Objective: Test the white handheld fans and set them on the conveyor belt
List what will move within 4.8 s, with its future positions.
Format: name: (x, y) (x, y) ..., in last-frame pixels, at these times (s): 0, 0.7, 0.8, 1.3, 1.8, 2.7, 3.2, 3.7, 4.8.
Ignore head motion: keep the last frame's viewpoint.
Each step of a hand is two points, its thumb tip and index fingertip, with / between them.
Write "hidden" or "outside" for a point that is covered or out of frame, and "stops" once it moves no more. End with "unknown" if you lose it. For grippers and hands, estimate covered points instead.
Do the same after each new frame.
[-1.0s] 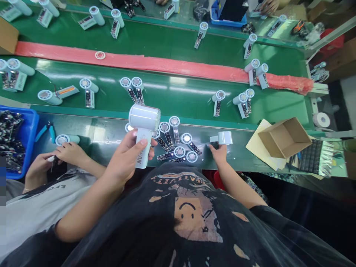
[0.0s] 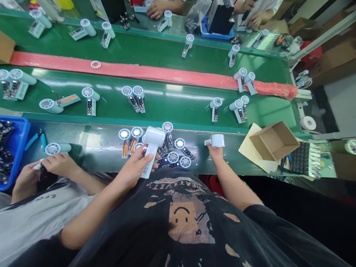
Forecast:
white handheld fan: (152, 147) (180, 134) (181, 134) (182, 133) (184, 133) (176, 108) (195, 70) stops
white handheld fan: (217, 142) (201, 130) (202, 131) (203, 130) (203, 132) (189, 103) (203, 71) (202, 74) (202, 74)
white handheld fan: (130, 97) (130, 97) (130, 97) (130, 97) (130, 97) (130, 97) (130, 97) (156, 91) (165, 38)
white handheld fan: (140, 97) (140, 97) (140, 97) (140, 97) (140, 97) (140, 97) (140, 97) (165, 77) hidden
left hand: (157, 155)/(152, 151) (179, 148)/(171, 136) (181, 149)/(174, 137) (182, 148)/(174, 137) (183, 149)/(174, 137) (184, 120)/(172, 119) (154, 126)/(151, 127) (160, 104)/(156, 106) (170, 110)/(163, 103)
right hand: (205, 141)/(210, 140) (188, 144)/(184, 137) (190, 145)/(185, 136) (193, 147)/(186, 137) (194, 150)/(186, 140) (178, 129)/(180, 111) (191, 78)/(194, 76) (156, 109)/(157, 109) (179, 111)/(185, 99)

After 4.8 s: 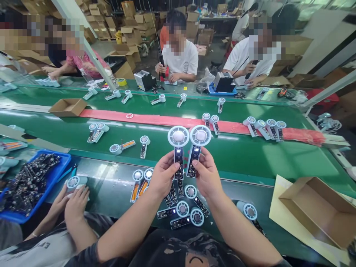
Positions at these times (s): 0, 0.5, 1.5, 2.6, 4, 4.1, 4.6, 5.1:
white handheld fan: (178, 147) (166, 157) (143, 173) (157, 169) (172, 194) (165, 200) (174, 212) (145, 239)
white handheld fan: (198, 146) (174, 171) (101, 231) (136, 222) hidden hidden hidden (221, 263)
left hand: (182, 163)/(177, 153) (172, 172)/(169, 159) (148, 194)/(151, 173) (162, 188)/(164, 169) (185, 214)/(175, 190) (185, 222)/(173, 198) (182, 230)/(174, 201) (153, 239)/(150, 237)
right hand: (191, 161)/(197, 148) (182, 170)/(191, 153) (160, 191)/(177, 168) (171, 187)/(189, 166) (177, 193)/(178, 175) (188, 213)/(190, 180) (193, 232)/(203, 197) (212, 250)/(213, 240)

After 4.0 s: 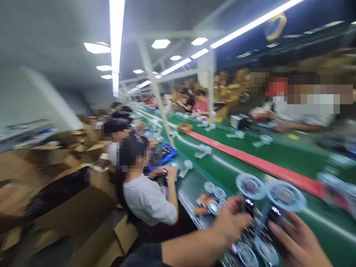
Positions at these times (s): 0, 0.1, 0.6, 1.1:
white handheld fan: (250, 197) (245, 190) (248, 205) (201, 228)
white handheld fan: (281, 205) (276, 201) (282, 226) outside
left hand: (257, 222)/(248, 205) (256, 221)/(247, 204) (250, 227)/(246, 209) (203, 241)/(200, 237)
right hand: (254, 202)/(257, 195) (262, 217)/(271, 206) (263, 235)/(285, 228) outside

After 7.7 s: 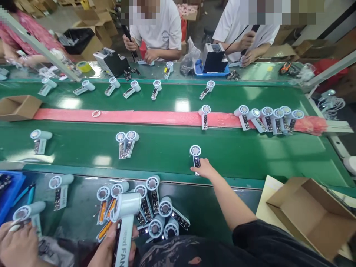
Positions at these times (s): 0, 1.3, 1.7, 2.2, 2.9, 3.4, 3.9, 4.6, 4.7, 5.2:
white handheld fan: hidden (105, 235) (100, 242) (138, 234) (165, 248) (153, 248) (152, 249) (140, 246) (138, 245) (118, 247)
white handheld fan: (196, 156) (149, 239) (145, 264) (199, 250) (213, 247) (204, 247) (199, 246) (188, 258) (181, 259) outside
right hand: (194, 165)/(198, 162) outside/(151, 229) outside/(151, 243) outside/(194, 237) outside/(206, 234) outside/(197, 234) outside/(193, 235) outside/(181, 242) outside/(176, 242) outside/(159, 250)

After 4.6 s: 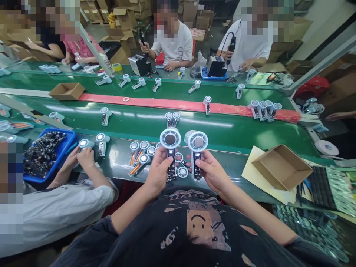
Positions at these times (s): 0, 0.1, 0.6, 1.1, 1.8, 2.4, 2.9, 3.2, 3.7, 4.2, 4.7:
white handheld fan: (170, 148) (169, 148) (159, 147) (156, 148) (166, 147) (208, 145) (202, 143) (189, 145) (159, 150) (146, 155) (141, 153)
white handheld fan: (197, 151) (193, 151) (181, 156) (177, 161) (188, 158) (227, 149) (222, 141) (212, 142) (176, 149) (163, 157) (159, 154)
left hand: (174, 156)/(169, 148) (172, 156)/(167, 147) (160, 156)/(158, 148) (156, 158)/(154, 149) (168, 156)/(164, 148) (214, 155)/(203, 146) (210, 155)/(196, 146) (194, 157)/(184, 147) (159, 165)/(157, 151) (144, 170)/(144, 155) (139, 170)/(140, 155)
right hand: (193, 160)/(193, 151) (189, 161)/(190, 151) (173, 164)/(180, 154) (167, 170)/(176, 159) (181, 167)/(186, 156) (225, 158)/(222, 149) (221, 154)/(216, 143) (208, 155)/(203, 146) (169, 164)/(173, 150) (151, 172)/(160, 155) (146, 172)/(156, 154)

